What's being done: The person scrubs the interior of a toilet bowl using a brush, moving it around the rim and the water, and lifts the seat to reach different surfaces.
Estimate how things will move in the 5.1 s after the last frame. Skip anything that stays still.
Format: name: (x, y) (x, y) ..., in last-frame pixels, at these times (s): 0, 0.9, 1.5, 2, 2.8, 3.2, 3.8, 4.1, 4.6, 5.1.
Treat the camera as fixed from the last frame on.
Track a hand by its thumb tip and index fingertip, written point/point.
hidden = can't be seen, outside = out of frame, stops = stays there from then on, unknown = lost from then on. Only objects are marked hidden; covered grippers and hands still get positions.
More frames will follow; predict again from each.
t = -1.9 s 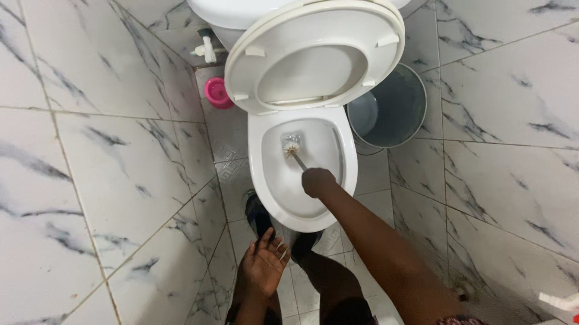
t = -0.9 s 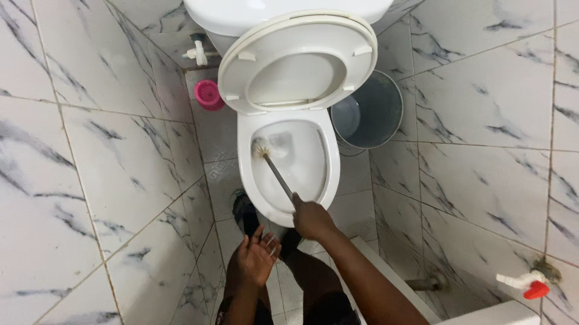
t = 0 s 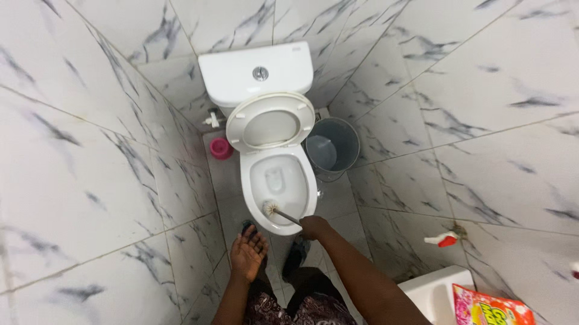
toilet brush with white bristles and gray handle: (286, 216) (308, 204) (299, 207) (312, 209) (323, 148) (322, 148) (325, 171) (327, 190) (313, 229) (294, 232)
left hand: (240, 234)/(252, 228) (235, 228)/(251, 217) (234, 166)/(252, 163) (240, 160)/(258, 159) (253, 188)/(270, 182) (252, 188)/(266, 181) (239, 196)/(256, 189) (236, 197)/(253, 191) (229, 208)/(247, 200) (211, 221)/(228, 210)
right hand: (304, 236)/(306, 230) (329, 230)/(327, 224) (307, 235)/(306, 231) (314, 242)/(316, 228) (333, 175)/(333, 159) (336, 179)/(335, 162) (337, 200)/(336, 182) (339, 223)/(337, 202) (330, 262)/(326, 244) (311, 261)/(308, 243)

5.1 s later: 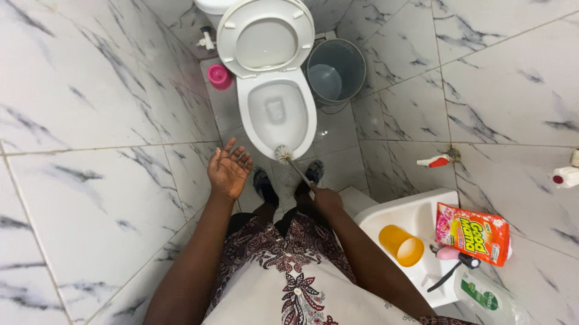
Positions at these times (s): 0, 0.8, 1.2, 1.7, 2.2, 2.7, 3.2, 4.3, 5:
toilet brush with white bristles and gray handle: (298, 171) (278, 157) (273, 150) (261, 118) (257, 118) (256, 112) (252, 104) (257, 119) (264, 123)
left hand: (218, 148)/(235, 140) (203, 153)/(220, 143) (198, 152)/(214, 142) (203, 169)/(214, 154) (199, 188)/(207, 169) (201, 190)/(210, 172) (203, 189)/(212, 171) (207, 189)/(216, 171) (202, 191)/(212, 174)
right hand: (313, 196)/(310, 181) (294, 177)/(289, 167) (298, 172)/(288, 157) (289, 128)/(277, 119) (286, 129)/(279, 117) (286, 121)/(274, 111) (281, 114)/(271, 105) (286, 127)/(275, 117) (296, 133)/(285, 123)

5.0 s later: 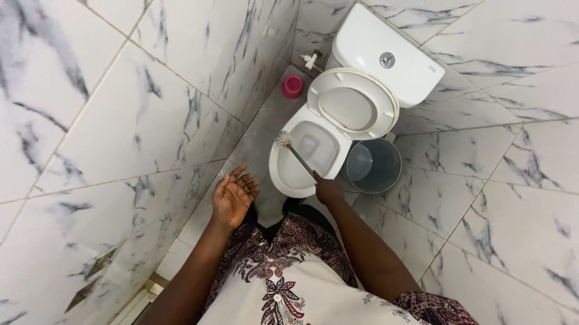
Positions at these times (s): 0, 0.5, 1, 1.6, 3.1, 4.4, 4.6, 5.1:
toilet brush with white bristles and gray handle: (300, 159) (301, 171) (283, 184) (299, 211) (287, 199) (319, 194) (328, 191) (404, 168)
left hand: (226, 173)/(244, 166) (223, 169)/(242, 167) (208, 170)/(228, 169) (214, 168)/(231, 168) (237, 176)/(252, 174) (247, 174)/(261, 172) (253, 177)/(267, 175) (282, 169)/(297, 167)
right hand: (316, 186)/(314, 172) (316, 198)/(314, 183) (292, 214)/(292, 199) (303, 240)/(307, 226) (286, 226)/(291, 218) (318, 231)/(324, 218) (336, 230)/(342, 216) (427, 228)/(429, 210)

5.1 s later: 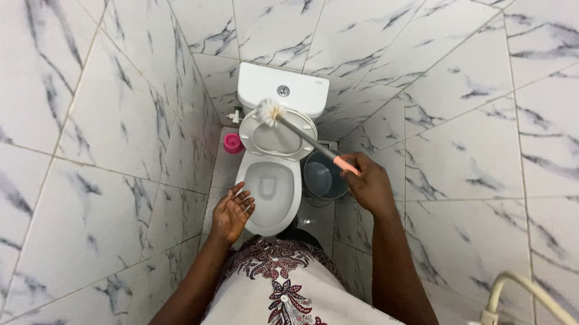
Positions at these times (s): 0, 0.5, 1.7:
toilet brush with white bristles and gray handle: (308, 138) (319, 102) (258, 107)
left hand: (229, 191)/(242, 184) (239, 178)/(249, 170) (216, 169)/(230, 163)
right hand: (346, 172)/(344, 160) (341, 130)/(342, 124) (291, 140)/(286, 125)

